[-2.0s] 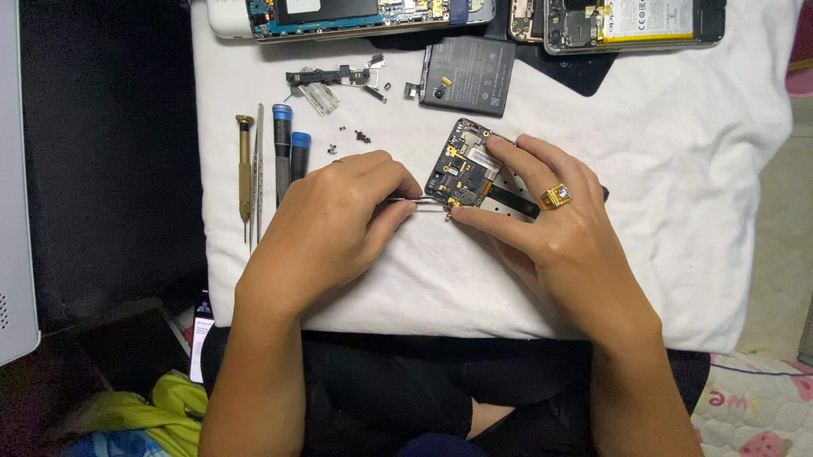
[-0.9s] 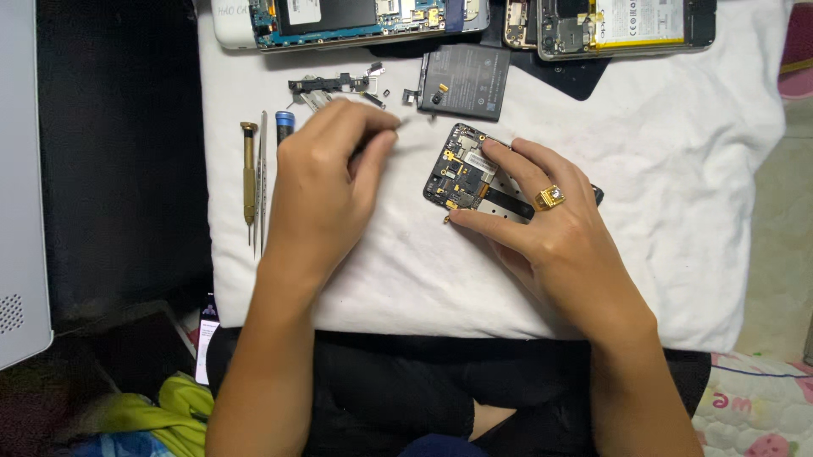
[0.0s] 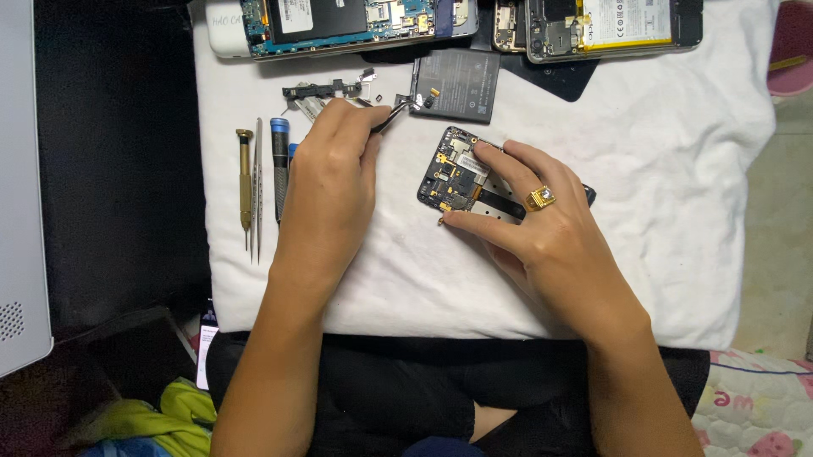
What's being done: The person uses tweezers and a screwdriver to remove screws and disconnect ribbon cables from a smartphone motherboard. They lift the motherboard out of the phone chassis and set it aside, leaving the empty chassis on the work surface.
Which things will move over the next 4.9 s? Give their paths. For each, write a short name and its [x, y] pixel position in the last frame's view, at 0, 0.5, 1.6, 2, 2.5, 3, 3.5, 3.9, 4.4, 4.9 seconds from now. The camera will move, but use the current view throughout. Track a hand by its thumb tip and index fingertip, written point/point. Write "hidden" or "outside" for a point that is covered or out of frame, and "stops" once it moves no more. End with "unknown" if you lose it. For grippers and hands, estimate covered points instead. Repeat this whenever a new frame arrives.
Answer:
curved black tweezers: [387, 119] [377, 130] [429, 211] [428, 210] [431, 214] [439, 221] [445, 218] [448, 220] [423, 201] [441, 197]
left hand: [371, 138]/[386, 112] [367, 143]/[383, 118] [430, 214]/[434, 205] [430, 215]/[434, 204] [428, 216]/[434, 207] [438, 230]/[422, 217] [446, 221]/[432, 211] [448, 227]/[438, 215] [416, 212]/[415, 197] [431, 208]/[439, 188]
right hand: [473, 226]/[447, 218] [479, 224]/[477, 173] [482, 233]/[501, 159] [482, 234]/[501, 160] [481, 234]/[500, 162] [480, 235]/[498, 162] [482, 234]/[498, 163] [472, 237]/[480, 205] [477, 223]/[489, 226] [483, 233]/[503, 160]

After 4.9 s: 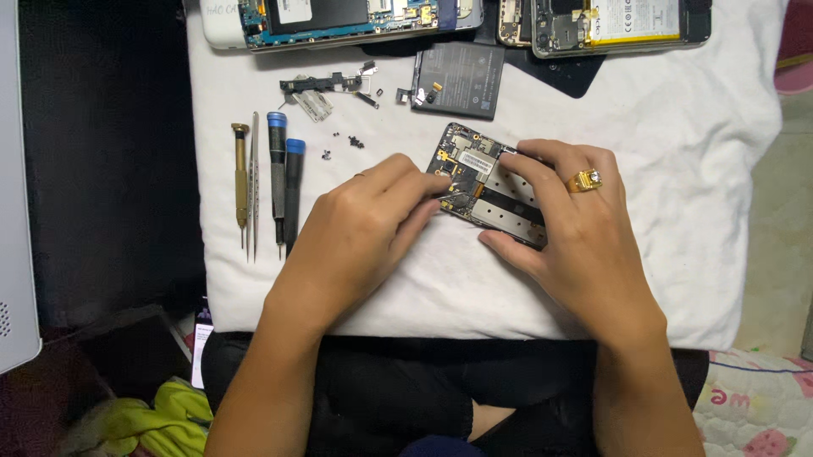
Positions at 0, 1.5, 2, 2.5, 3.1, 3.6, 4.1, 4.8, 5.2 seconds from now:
curved black tweezers: [443, 196] [444, 208] [441, 213] [443, 210] [442, 211] [442, 211] [455, 212] stops
left hand: [433, 206]/[442, 186] [443, 218]/[445, 204] [440, 224]/[437, 210] [447, 222]/[436, 210] [447, 223]/[439, 210] [448, 221]/[439, 208] [454, 221]/[442, 216] stops
right hand: [485, 232]/[508, 157] [469, 237]/[516, 148] stops

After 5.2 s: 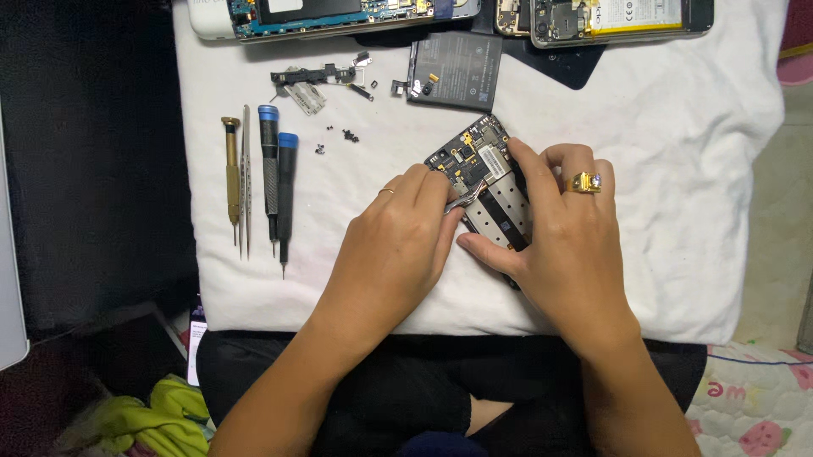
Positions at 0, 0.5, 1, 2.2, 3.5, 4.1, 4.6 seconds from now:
left hand: [455, 213]/[442, 206] [458, 214]/[443, 203] [451, 205]/[431, 200] [421, 213]/[407, 212] [416, 221]/[413, 218] [417, 218]/[416, 212] [416, 210]/[421, 209]
right hand: [465, 234]/[514, 143] [466, 238]/[512, 142] [466, 237]/[513, 140] [475, 228]/[502, 157] [476, 227]/[496, 162] [476, 225]/[490, 167] [478, 214]/[478, 168]

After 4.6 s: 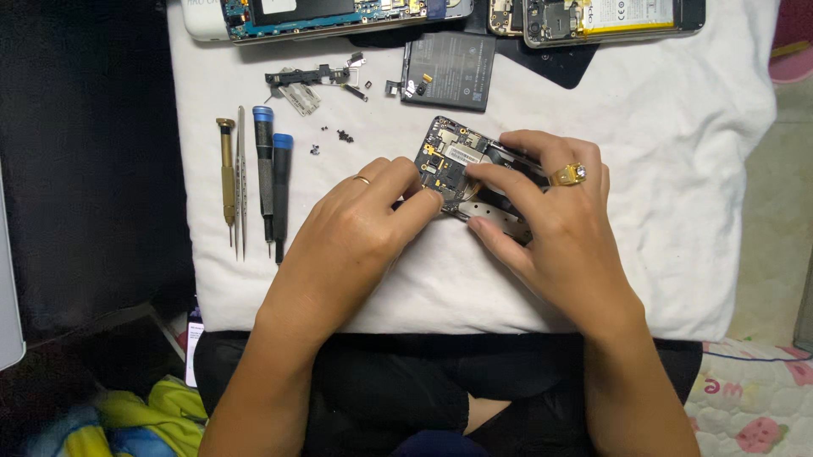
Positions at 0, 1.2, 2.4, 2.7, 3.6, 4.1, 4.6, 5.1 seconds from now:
curved black tweezers: [447, 211] [448, 191] [410, 181] [238, 128] [211, 165] stops
gold precision screwdriver: hidden hidden hidden hidden [232, 163] [229, 167] [309, 135] [441, 187]
left hand: [412, 211]/[416, 210] [414, 196]/[429, 193] [416, 189]/[420, 172] [257, 135]/[241, 106] [234, 166]/[219, 178] [227, 173]/[222, 177] [329, 148]/[280, 77] [443, 203]/[428, 175]
right hand: [473, 214]/[473, 169] [543, 191]/[530, 202] [525, 206]/[530, 177] [477, 243]/[507, 160] [490, 241]/[503, 166] [488, 243]/[494, 179] stops

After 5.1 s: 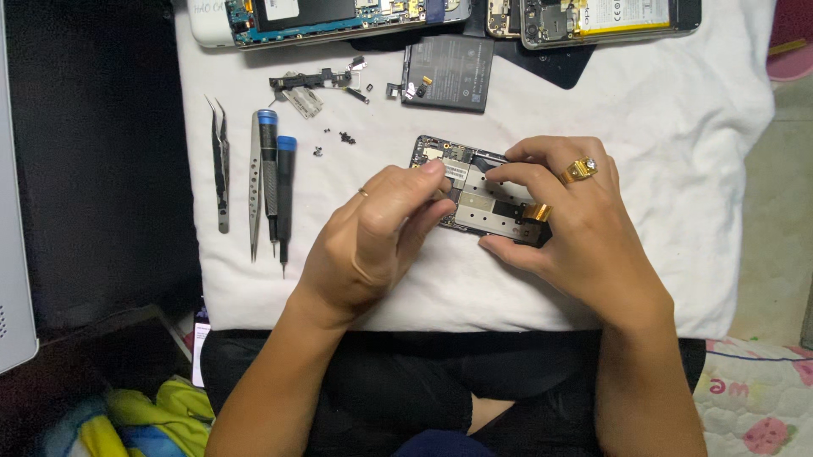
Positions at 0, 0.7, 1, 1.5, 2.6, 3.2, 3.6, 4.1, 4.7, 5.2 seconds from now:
gold precision screwdriver: [441, 185] hidden hidden hidden hidden hidden hidden [369, 159] [445, 180] [336, 136]
left hand: [443, 202]/[427, 173] [457, 226]/[470, 195] [469, 225]/[490, 201] [453, 214]/[479, 194] [446, 229]/[484, 193] [458, 209]/[482, 177] [460, 207]/[476, 174] [392, 171]/[352, 114] [448, 205]/[438, 148] [362, 161]/[346, 114]

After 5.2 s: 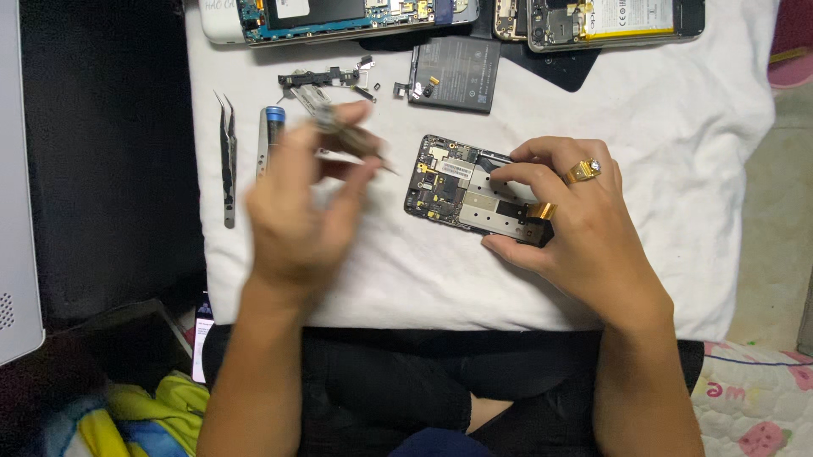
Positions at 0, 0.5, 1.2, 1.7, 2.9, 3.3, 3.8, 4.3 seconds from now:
opened smartphone chassis with motherboard: [486, 196] [481, 198] [470, 215] [458, 225] stops
gold precision screwdriver: [346, 133] [265, 101] [246, 104] [365, 146] [403, 166] [403, 164] [427, 190] [443, 208]
left hand: [370, 159]/[356, 112] [288, 119]/[266, 96] [272, 113]/[242, 100] [379, 167]/[370, 138] [420, 177]/[401, 146] [417, 176]/[402, 145] [403, 199]/[427, 173] [420, 211]/[452, 183]
right hand: [489, 239]/[499, 179] [485, 242]/[497, 178] [473, 266]/[497, 203] [511, 212]/[507, 193] [489, 197]/[489, 191] [487, 197]/[490, 193] [490, 203]/[485, 185] [491, 198]/[490, 194]

